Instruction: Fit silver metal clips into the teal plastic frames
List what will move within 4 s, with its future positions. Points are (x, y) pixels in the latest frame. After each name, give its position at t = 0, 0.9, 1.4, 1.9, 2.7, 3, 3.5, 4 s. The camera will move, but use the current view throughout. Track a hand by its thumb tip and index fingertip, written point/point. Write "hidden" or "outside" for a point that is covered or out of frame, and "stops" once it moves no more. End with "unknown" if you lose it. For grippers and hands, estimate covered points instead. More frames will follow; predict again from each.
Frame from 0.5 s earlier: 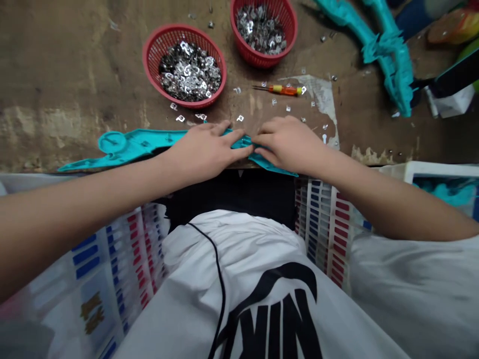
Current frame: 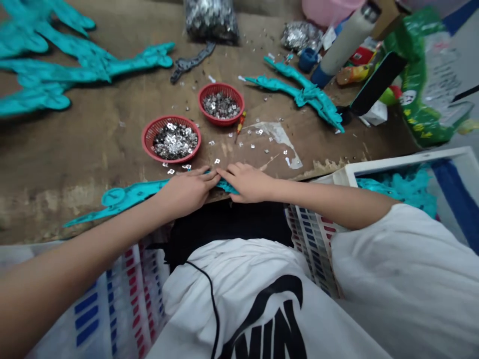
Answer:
teal plastic frame: (161, 192) (314, 92) (289, 106) (288, 104) (287, 101) (285, 102) (292, 99) (284, 101)
stack of teal plastic frames: (308, 94) (308, 94) (285, 106) (283, 106) (282, 105) stops
left hand: (206, 187)/(220, 175) (212, 184)/(215, 185) (210, 191)/(215, 193) (211, 191)/(214, 197) (208, 190)/(208, 195) stops
right hand: (229, 192)/(215, 171) (307, 108)/(321, 86) (281, 120)/(291, 87) unknown

